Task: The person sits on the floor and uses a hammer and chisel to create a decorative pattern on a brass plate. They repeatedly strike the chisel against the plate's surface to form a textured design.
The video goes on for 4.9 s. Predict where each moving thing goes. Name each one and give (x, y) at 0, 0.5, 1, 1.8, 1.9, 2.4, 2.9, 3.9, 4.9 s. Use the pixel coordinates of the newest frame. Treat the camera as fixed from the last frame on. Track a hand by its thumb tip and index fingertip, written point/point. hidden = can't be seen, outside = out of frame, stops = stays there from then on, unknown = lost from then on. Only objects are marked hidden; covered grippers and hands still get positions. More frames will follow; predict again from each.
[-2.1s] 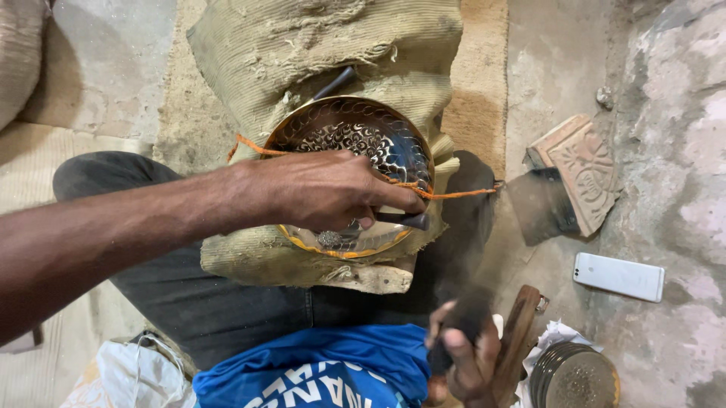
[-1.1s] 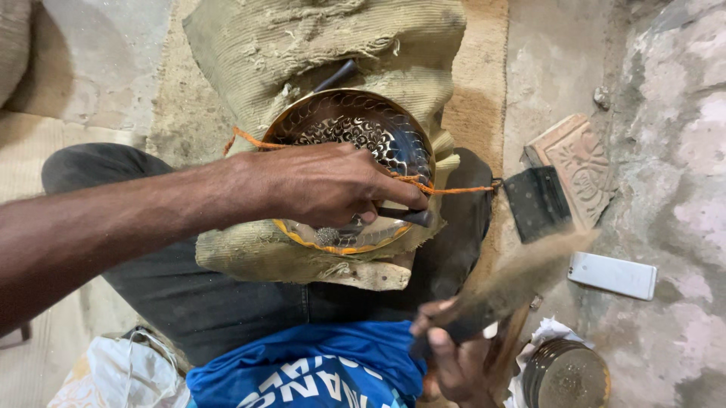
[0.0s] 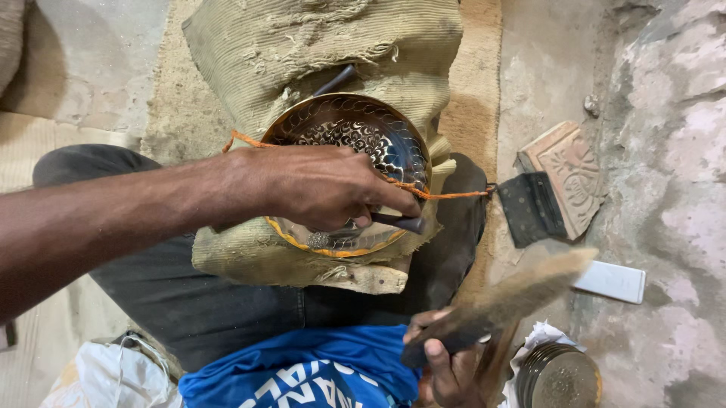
wooden mallet stick: (503, 304) (447, 274) (478, 172) (407, 142) (417, 123) (439, 122) (406, 167) (439, 144) (542, 92)
steel chisel: (391, 220) (394, 219) (336, 179) (324, 179) (325, 180) (325, 184) (324, 189) (333, 180) (355, 174)
left hand: (372, 224)/(421, 218) (370, 207)/(422, 218) (323, 204)/(341, 152) (321, 205)/(327, 155) (318, 204)/(327, 156) (305, 207)/(329, 158) (318, 207)/(328, 163) (333, 204)/(343, 157) (347, 193)/(358, 151)
right hand: (440, 344)/(440, 318) (427, 329)/(430, 318) (468, 228)/(496, 194) (491, 194)/(472, 166) (474, 184)/(479, 157) (464, 193)/(466, 170) (475, 204)/(476, 179) (469, 210)/(488, 167) (505, 139)/(525, 111)

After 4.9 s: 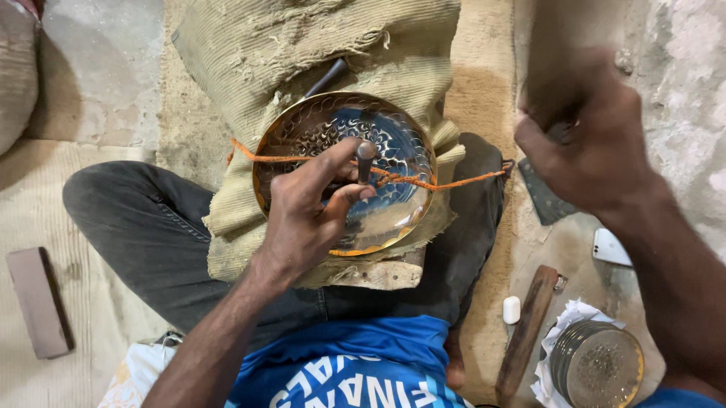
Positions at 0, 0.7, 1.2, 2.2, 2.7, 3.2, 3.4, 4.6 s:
wooden mallet stick: (561, 57) (436, 120) (437, 138) (410, 96) (460, 104) (404, 126) (411, 133) (397, 132)
steel chisel: (364, 167) (360, 172) (352, 164) (336, 144) (368, 163) (357, 172) stops
left hand: (359, 186)/(365, 142) (346, 182)/(356, 161) (337, 188)/(363, 145) (347, 173)/(336, 111) (373, 190)/(373, 135) (342, 181)/(361, 152) (349, 189)/(354, 161) (348, 181)/(365, 150)
right hand: (522, 113)/(543, 81) (538, 127)/(528, 109) (541, 130)/(527, 101) (412, 184)/(427, 134) (462, 190)/(486, 137) (489, 108)/(489, 89) (521, 121)/(502, 96) (509, 121)/(502, 94)

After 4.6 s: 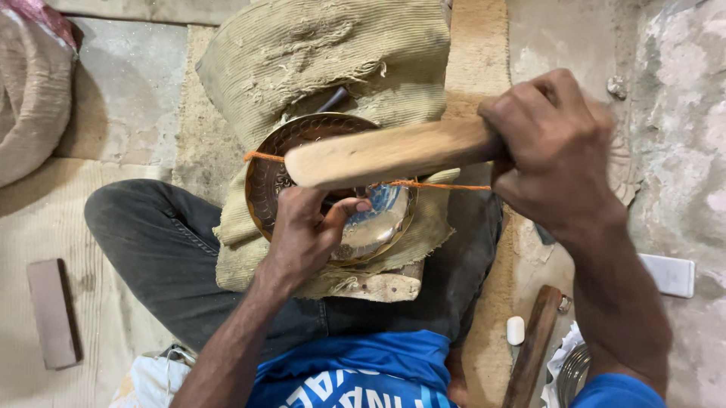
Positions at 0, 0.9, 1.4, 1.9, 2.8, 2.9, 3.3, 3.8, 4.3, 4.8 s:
wooden mallet stick: (397, 152) (406, 150) (406, 127) (531, 90) (420, 122) (477, 99) (478, 103) (409, 168) (409, 176) (454, 141)
steel chisel: (361, 193) (366, 191) (368, 185) (382, 194) (370, 184) (370, 183) (369, 184) (368, 197) (373, 204) (377, 198)
left hand: (351, 199)/(367, 169) (353, 200)/(366, 173) (346, 209)/(368, 168) (360, 211)/(389, 167) (354, 207)/(370, 159) (355, 205)/(369, 158) (349, 205)/(369, 158) (339, 210)/(369, 162) (340, 220)/(377, 176) (355, 217)/(381, 176)
right hand: (504, 142)/(496, 117) (475, 144)/(472, 133) (491, 170)/(484, 135) (490, 158)/(508, 157) (473, 171)/(478, 144) (469, 176)/(482, 152) (469, 183)/(494, 151) (470, 216)/(476, 169) (463, 218)/(471, 172) (464, 214)/(490, 185)

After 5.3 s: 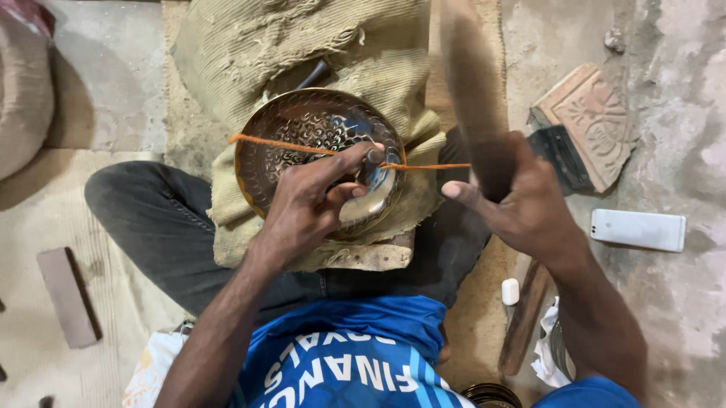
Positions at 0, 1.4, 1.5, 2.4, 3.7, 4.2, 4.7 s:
wooden mallet stick: (476, 96) (427, 148) (434, 126) (434, 134) (430, 132) (497, 65) (539, 60)
steel chisel: (369, 169) (370, 169) (370, 164) (377, 162) (392, 169) (262, 147) (220, 143)
patterned brass plate: (320, 164) (320, 164) (320, 164) (320, 164) (320, 164) (342, 155) (356, 155)
left hand: (352, 191)/(368, 147) (350, 184)/(372, 144) (353, 186)/(368, 142) (358, 177)/(378, 135) (360, 184)/(396, 143) (272, 170)/(257, 130) (283, 174)/(239, 136)
right hand: (453, 188)/(485, 149) (476, 222)/(492, 166) (483, 202)/(502, 146) (482, 211)/(492, 154) (482, 218)/(494, 164) (454, 186)/(469, 151) (484, 156)/(511, 123)

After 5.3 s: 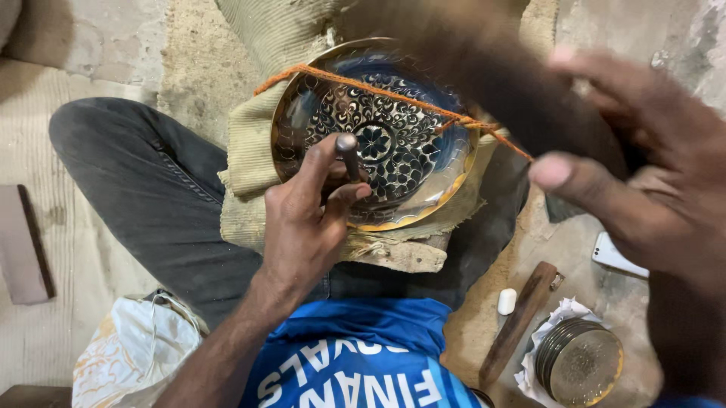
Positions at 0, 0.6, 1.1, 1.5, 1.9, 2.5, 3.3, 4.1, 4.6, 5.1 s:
wooden mallet stick: (499, 74) (399, 122) (398, 83) (403, 104) (541, 95) (531, 107) (500, 82) (464, 71) (485, 100) (450, 125)
steel chisel: (351, 161) (349, 162) (352, 156) (357, 158) (382, 152) (387, 148) (392, 147) (390, 154) (404, 163) (396, 157)
left hand: (346, 183)/(352, 131) (356, 178)/(341, 155) (351, 181)/(349, 132) (353, 184)/(354, 127) (375, 183)/(388, 121) (381, 177)/(388, 116) (369, 177)/(386, 120) (373, 186)/(390, 135) (384, 185)/(418, 135) (378, 182)/(401, 132)
right hand: (523, 177)/(524, 81) (497, 196)/(474, 118) (493, 183)/(495, 88) (509, 195)/(483, 134) (528, 170)/(581, 77) (531, 184)/(566, 104) (532, 175)/(568, 87) (534, 188)/(561, 117) (498, 205)/(541, 153) (487, 217)/(509, 160)

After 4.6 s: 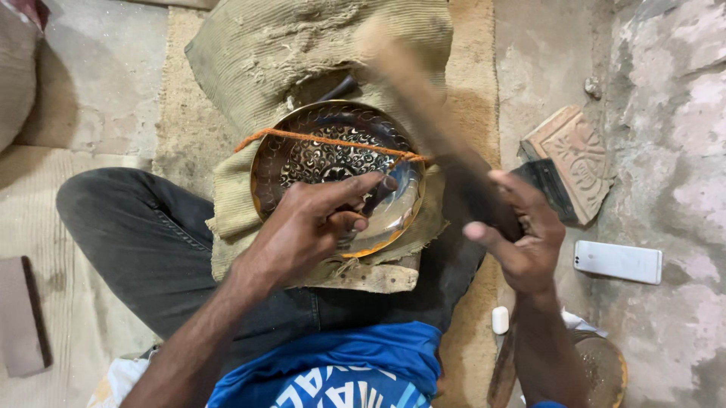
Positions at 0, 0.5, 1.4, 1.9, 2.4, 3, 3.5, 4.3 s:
wooden mallet stick: (442, 134) (415, 158) (433, 124) (479, 118) (342, 134) (311, 107) (337, 157) (346, 164)
steel chisel: (378, 196) (371, 192) (368, 193) (326, 192) (318, 193) (312, 194) stops
left hand: (363, 218)/(386, 170) (357, 216)/(372, 169) (352, 215)/(373, 172) (350, 214)/(340, 171) (342, 215)/(314, 178) (336, 214)/(306, 178) (328, 214)/(289, 165) (323, 203)/(307, 174)
right hand: (470, 224)/(500, 173) (463, 237)/(472, 183) (483, 222)/(499, 166) (472, 235)/(520, 167) (441, 168)/(429, 144) (426, 164)/(415, 136) (432, 152)/(422, 147) (445, 164)/(423, 154)

